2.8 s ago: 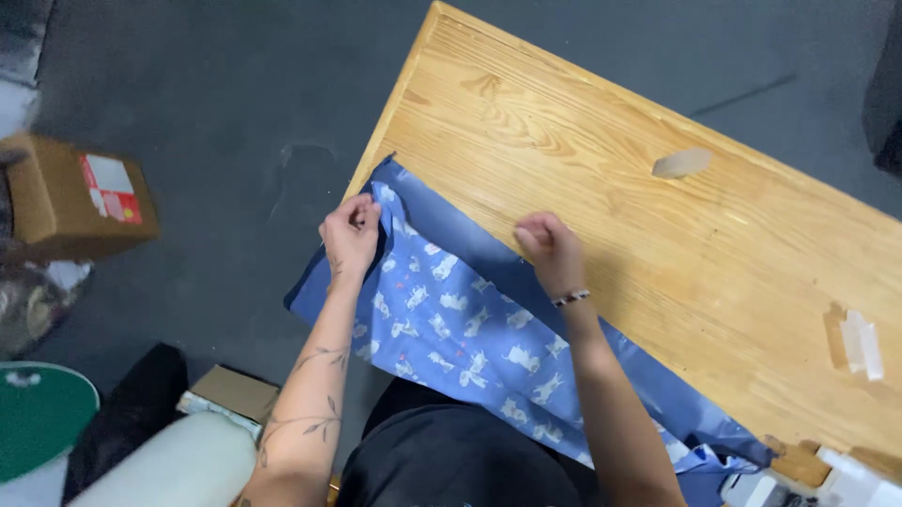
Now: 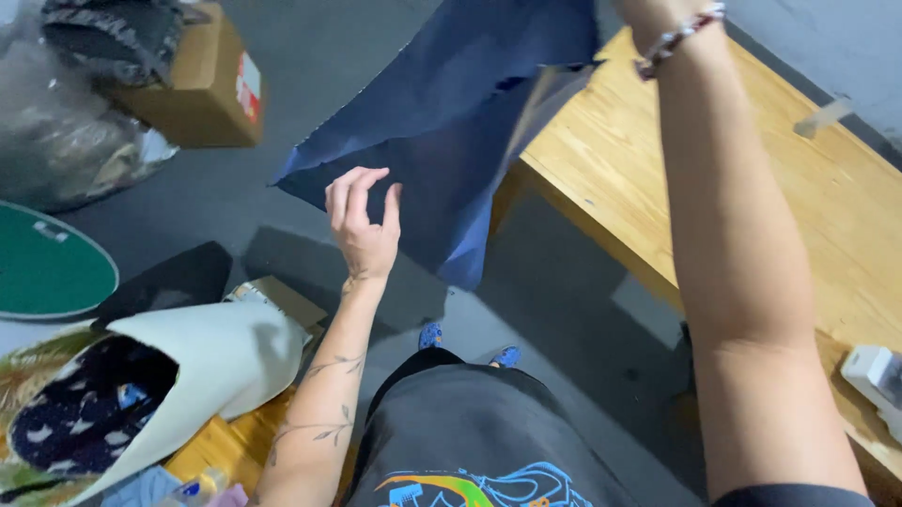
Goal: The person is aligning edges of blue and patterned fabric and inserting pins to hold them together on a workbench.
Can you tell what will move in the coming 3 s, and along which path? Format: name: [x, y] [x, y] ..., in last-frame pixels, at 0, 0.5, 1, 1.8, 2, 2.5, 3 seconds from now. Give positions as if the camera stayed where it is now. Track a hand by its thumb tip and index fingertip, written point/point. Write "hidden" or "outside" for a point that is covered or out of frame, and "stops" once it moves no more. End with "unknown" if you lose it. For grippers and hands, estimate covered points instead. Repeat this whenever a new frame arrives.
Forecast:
navy and dog-print blue fabric piece: [451, 127] [440, 180] [386, 176] [372, 183] [406, 237] [411, 218] [401, 199]
left hand: [398, 184]/[388, 173] [389, 118]/[388, 105] [313, 62]/[287, 46] [410, 236]/[364, 157] [363, 198]/[353, 181] [383, 155]/[385, 182] [364, 141]/[366, 166]

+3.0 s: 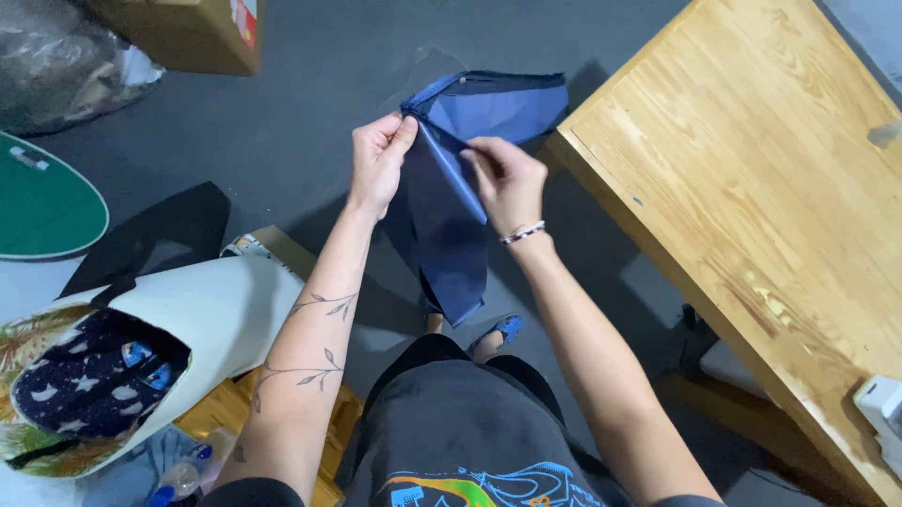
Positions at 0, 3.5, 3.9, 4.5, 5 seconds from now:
navy and dog-print blue fabric piece: [451, 190] [703, 206] [720, 182] [682, 191] [823, 170]
left hand: [411, 115]/[412, 146] outside outside outside [817, 126]/[831, 119]
right hand: [463, 151]/[464, 146] outside outside [880, 297]/[882, 310] [882, 274]/[890, 290]

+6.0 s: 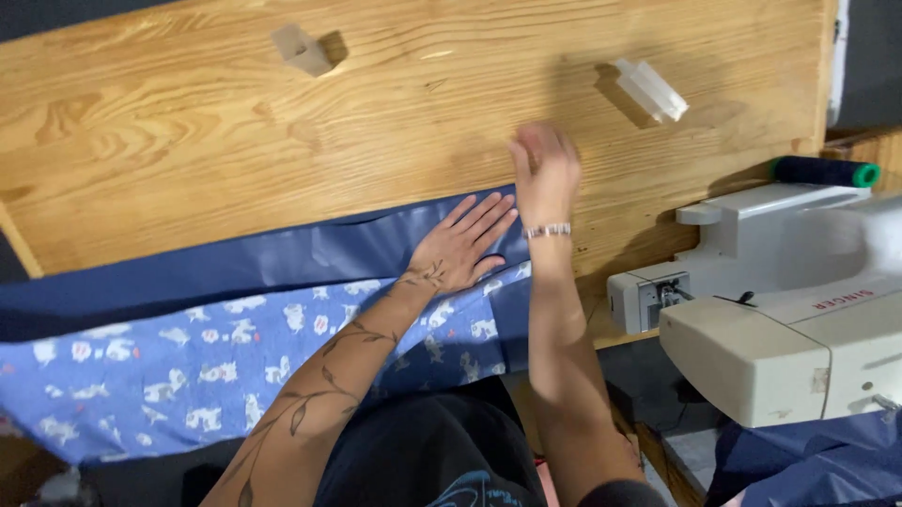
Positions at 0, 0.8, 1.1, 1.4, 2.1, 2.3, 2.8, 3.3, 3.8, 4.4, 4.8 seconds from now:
navy and dog-print blue fabric piece: [268, 331] [268, 331] [268, 331] [268, 331] [268, 331] [298, 333] [304, 324] [309, 323] [317, 321] [318, 319] [324, 323]
left hand: [508, 260]/[518, 209] [509, 262]/[520, 212] [511, 265]/[523, 215] [511, 263]/[523, 215] [512, 227]/[519, 210] [509, 192]/[511, 180] [514, 193]/[503, 189] [510, 194]/[516, 183] stops
right hand: [510, 139]/[519, 133] [502, 110]/[510, 87] [557, 139]/[558, 129] [561, 140]/[565, 132] [545, 195]/[541, 197] [546, 193]/[541, 197] [546, 194]/[541, 195] [554, 196]/[543, 188] [551, 193]/[546, 187] [543, 194]/[543, 185] [536, 195]/[534, 187]

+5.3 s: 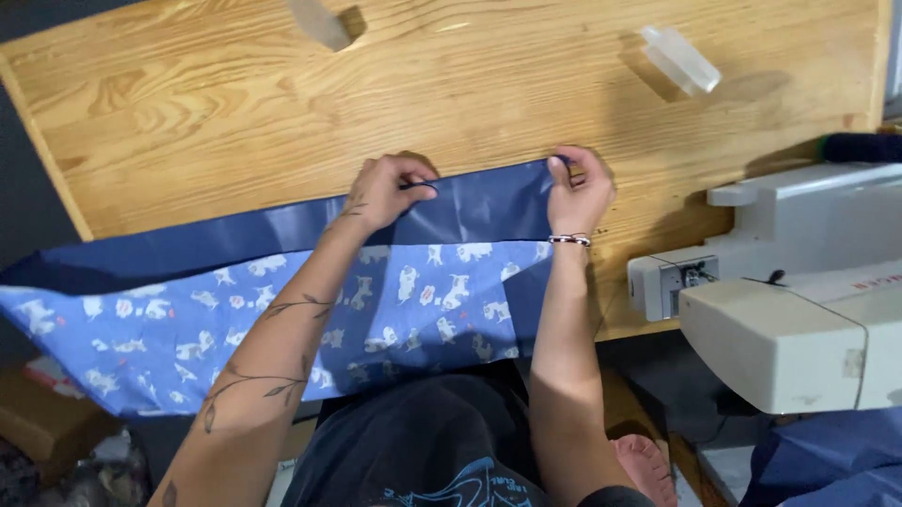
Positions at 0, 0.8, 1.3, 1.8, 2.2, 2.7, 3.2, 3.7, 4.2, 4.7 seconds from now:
left hand: [438, 192]/[437, 175] [388, 203]/[385, 190] [386, 204]/[384, 190] [382, 201]/[380, 190] [385, 201]/[383, 193] [465, 266]/[484, 220] [402, 236]/[406, 212] [409, 204]/[389, 182] [398, 202]/[391, 195] [386, 199]/[391, 196]
right hand: [551, 157]/[557, 149] [616, 93]/[638, 82] [531, 175]/[526, 175] [520, 195]/[522, 198] [530, 198]/[529, 200] [535, 199]/[535, 182] [531, 195]/[532, 199] [453, 179]/[455, 186] [422, 198]/[418, 190] [413, 197]/[411, 195]

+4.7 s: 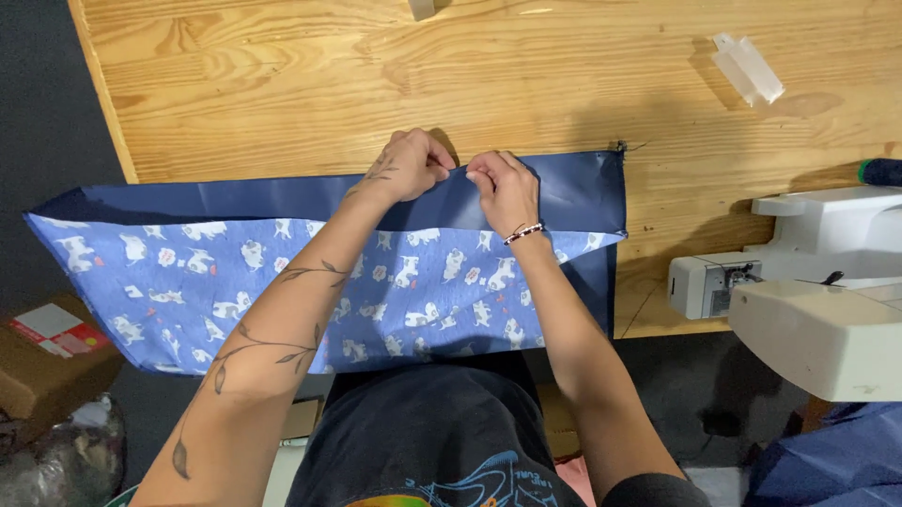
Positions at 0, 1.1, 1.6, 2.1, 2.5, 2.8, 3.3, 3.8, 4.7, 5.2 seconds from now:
navy and dog-print blue fabric piece: [338, 265] [344, 273] [344, 273] [344, 273] [344, 273] [344, 273] [344, 273] [344, 273] [318, 272] [351, 284]
small clear plastic pin box: [421, 8] outside [434, 40] [427, 40] outside [331, 9] [289, 2] stops
small bunch of sewing pins: hidden hidden hidden [468, 39] [505, 46] [511, 53] [517, 49] [514, 48] stops
left hand: [445, 172]/[450, 170] [437, 15]/outside [430, 41]/[455, 14] [424, 60]/[431, 17] [364, 22]/outside [349, 23]/outside [310, 23]/outside [131, 167]/[131, 159] [97, 202]/[88, 215] [118, 196]/[101, 201]
right hand: [471, 173]/[470, 171] outside [452, 47]/[460, 35] [483, 31]/[480, 24] [515, 47]/[510, 41] [525, 53]/[516, 50] [521, 57]/[520, 53] [553, 97]/[553, 97] [496, 157]/[512, 136] [553, 216]/[548, 224]

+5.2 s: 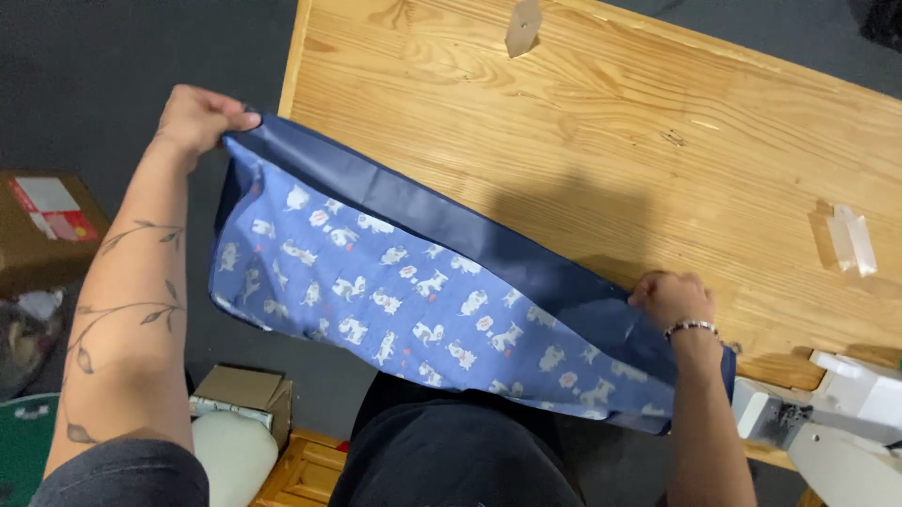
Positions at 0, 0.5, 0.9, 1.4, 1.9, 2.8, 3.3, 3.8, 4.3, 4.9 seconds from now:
navy and dog-print blue fabric piece: [437, 289] [428, 284] [369, 283] [365, 271] [341, 267] [341, 273] [379, 271] [390, 279] [393, 277] [366, 265]
left hand: [258, 122]/[242, 121] [283, 108]/[268, 100] [292, 107]/[287, 106] [276, 116]/[278, 110] [260, 106]/[258, 103] [272, 107]/[264, 95] [279, 104]/[272, 99] [286, 115]/[267, 94] [296, 118]/[279, 101] [286, 111]/[260, 103]
right hand: [644, 298]/[635, 303] [630, 300]/[646, 284] [274, 194]/[245, 134] [276, 124]/[280, 97] [281, 107]/[279, 101] [280, 100]/[276, 97] [310, 156]/[299, 144] [368, 139]/[367, 130] [536, 113]/[544, 110] [463, 132]/[467, 133]

